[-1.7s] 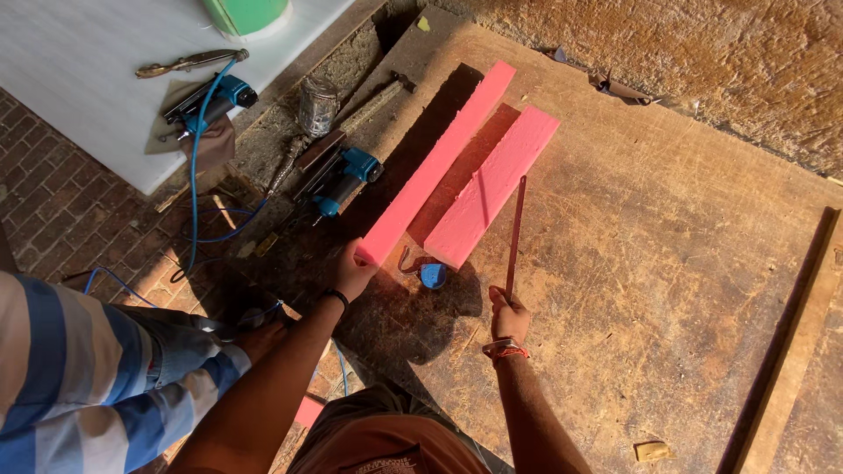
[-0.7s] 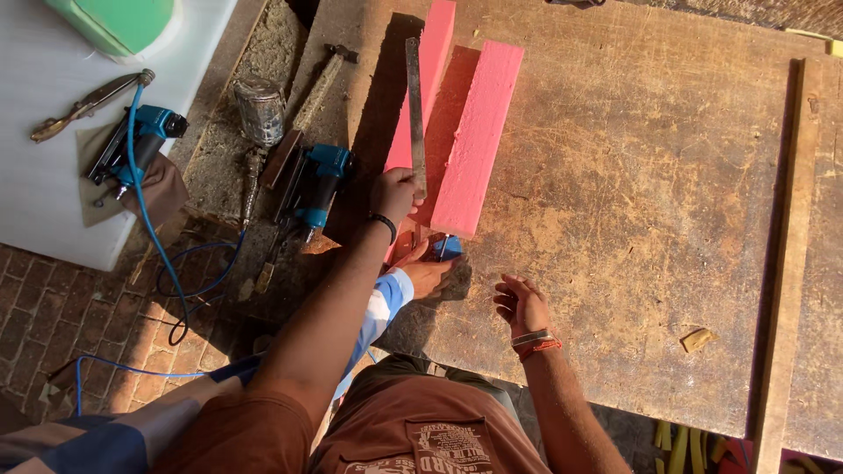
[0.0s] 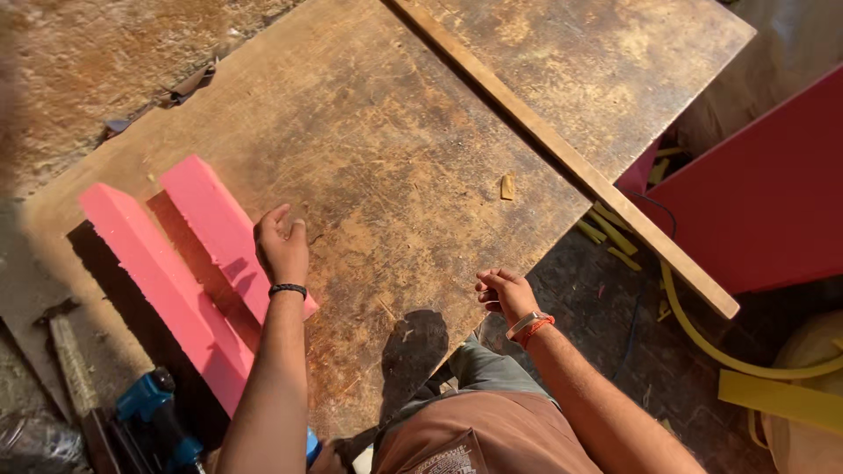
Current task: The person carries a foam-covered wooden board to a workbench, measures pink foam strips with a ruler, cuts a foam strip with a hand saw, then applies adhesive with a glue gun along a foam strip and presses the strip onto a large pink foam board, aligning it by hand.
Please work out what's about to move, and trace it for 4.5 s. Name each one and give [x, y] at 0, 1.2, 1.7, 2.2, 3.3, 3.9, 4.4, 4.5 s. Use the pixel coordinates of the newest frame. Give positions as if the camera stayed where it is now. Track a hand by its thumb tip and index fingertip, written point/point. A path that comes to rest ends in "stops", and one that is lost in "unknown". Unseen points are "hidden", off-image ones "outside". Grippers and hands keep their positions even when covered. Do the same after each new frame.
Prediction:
long wooden plank: [553, 142] [592, 131] outside outside outside outside stops
large pink foam board: [757, 198] [757, 198] [757, 198] [757, 198] [774, 182] [760, 198] [753, 220] [754, 221]
left hand: [298, 225]/[287, 212] [560, 138]/[559, 143] outside outside outside outside outside outside
right hand: [487, 274]/[484, 277] [665, 349]/[669, 338] [802, 331]/[842, 335] outside outside outside outside outside

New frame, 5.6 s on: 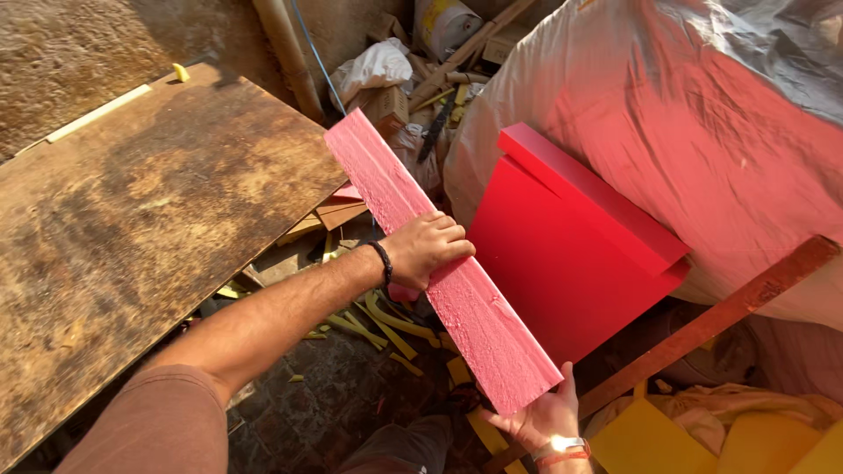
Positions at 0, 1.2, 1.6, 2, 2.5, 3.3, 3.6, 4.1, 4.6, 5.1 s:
long pink foam strip: hidden outside outside outside outside [43, 303] [74, 350] [87, 354] [97, 349] [111, 372]
short pink foam strip: hidden outside outside outside outside [139, 260] [222, 224] [220, 217] [196, 205] [244, 171]
large pink foam board: [441, 263] [165, 257] [121, 282] stops
left hand: [439, 274]/[472, 256] outside/[45, 428] outside outside outside outside outside outside outside outside
right hand: [561, 368]/[512, 364] [162, 364]/[166, 383] [23, 384]/[34, 393] outside outside [178, 304]/[212, 308] [244, 266]/[271, 274] [230, 258]/[265, 263] [232, 233]/[244, 235] [263, 213]/[274, 217]

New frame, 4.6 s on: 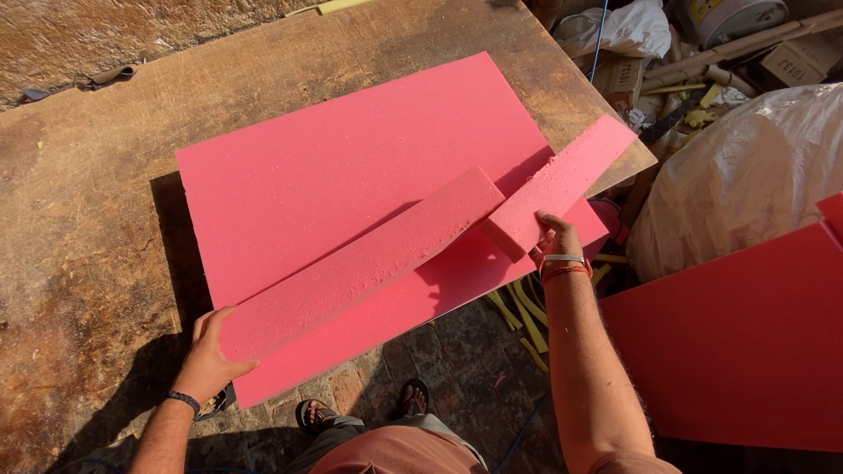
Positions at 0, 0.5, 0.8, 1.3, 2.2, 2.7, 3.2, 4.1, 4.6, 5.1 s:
long pink foam strip: [362, 266] [368, 292] [363, 298] [372, 283] [390, 274] stops
short pink foam strip: [561, 184] [609, 159] [586, 178] [586, 183] [577, 199] stops
left hand: [260, 362]/[233, 306] [258, 370]/[236, 313] [258, 370]/[232, 313] [271, 359]/[238, 302] [213, 370]/[184, 349] [71, 458]/[70, 442] [2, 462]/[10, 451] [14, 381]/outside outside outside
right hand: [540, 211]/[538, 213] [555, 192]/[554, 197] [549, 211]/[548, 216] [541, 209]/[544, 219] [293, 282]/[289, 263] [109, 369]/[112, 352] [31, 347]/[32, 337] [21, 364]/[39, 351] [10, 389]/[32, 376] outside

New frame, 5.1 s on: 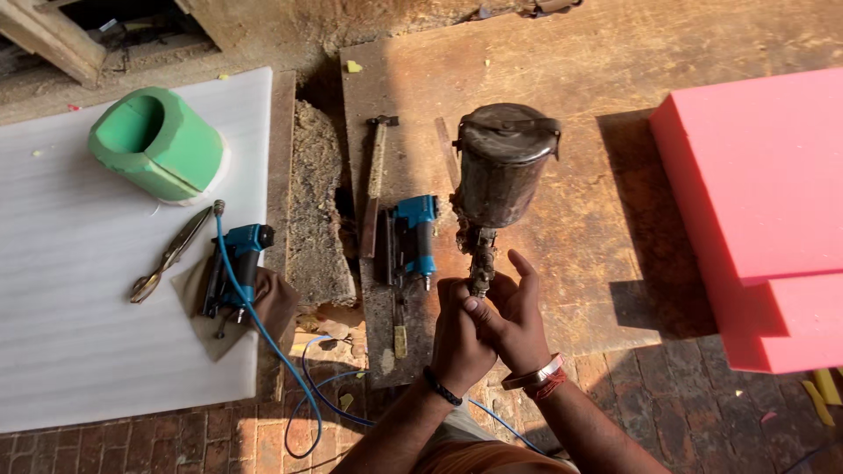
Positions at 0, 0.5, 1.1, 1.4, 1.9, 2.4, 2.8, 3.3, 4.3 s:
long pink foam strip: [803, 313] [803, 313] outside [829, 304] [818, 279] outside stops
metal glue spray gun: [497, 191] outside outside outside outside outside outside outside outside
blue spray gun air hose: [336, 408] [336, 408] [336, 408] [336, 408] [336, 408] [336, 408] [336, 408] [336, 408] outside
left hand: [491, 311]/[479, 284] outside outside outside [823, 319]/[811, 261] outside outside outside/[827, 336] [717, 458]/[669, 447]
right hand: [475, 305]/[510, 254] outside outside outside outside outside outside outside outside

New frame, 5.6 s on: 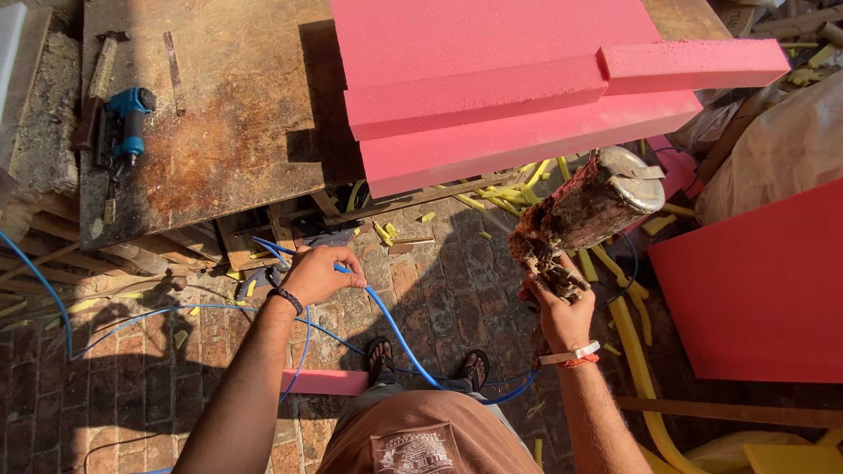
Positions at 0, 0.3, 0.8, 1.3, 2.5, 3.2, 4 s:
metal glue spray gun: [584, 215] [524, 220] [522, 252] [598, 250] [769, 226] [759, 167] [449, 134]
blue spray gun air hose: [402, 342] [309, 339] [297, 346] [414, 355] [631, 275] [829, 270] [373, 364]
left hand: [363, 286]/[355, 276] [334, 288]/[327, 277] [340, 298]/[335, 284] [389, 294]/[380, 281] [502, 251]/[493, 231] [529, 264]/[509, 247] [346, 308]/[323, 302]
right hand: [530, 276]/[542, 249] [475, 288]/[488, 258] [470, 311]/[485, 287] [542, 306]/[552, 290] [692, 268]/[715, 248] [709, 228]/[710, 206] [457, 210]/[448, 183]

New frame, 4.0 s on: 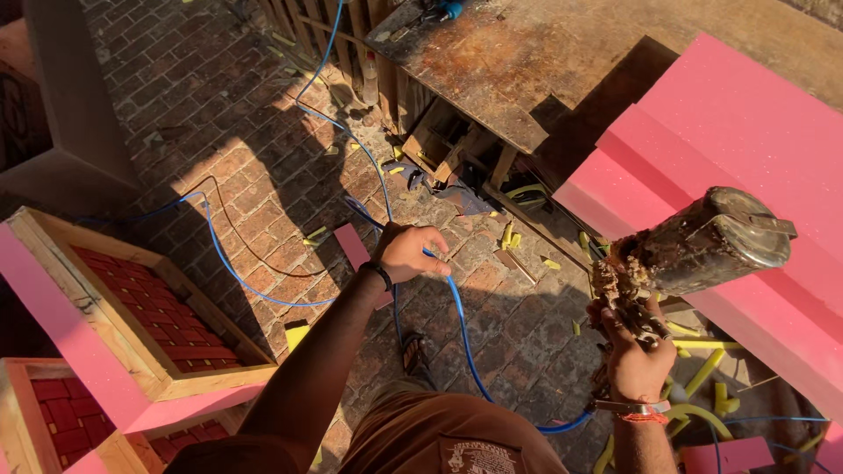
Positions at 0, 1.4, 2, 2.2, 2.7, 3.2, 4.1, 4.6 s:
metal glue spray gun: [685, 259] outside [792, 193] [794, 178] outside outside outside outside
blue spray gun air hose: [468, 349] [601, 332] [543, 288] [532, 281] [535, 286] [575, 322] [635, 416] [587, 381]
left hand: [448, 273]/[440, 251] [563, 222]/[557, 205] [527, 207]/[523, 193] [519, 200]/[516, 187] [533, 207]/[530, 195] [576, 244]/[572, 228] [624, 318]/[617, 298] [588, 291]/[583, 272]
right hand: [611, 315]/[629, 289] [811, 293]/[814, 282] [707, 252]/[720, 239] [701, 235]/[712, 230] [730, 264]/[766, 254] [840, 355]/outside outside outside

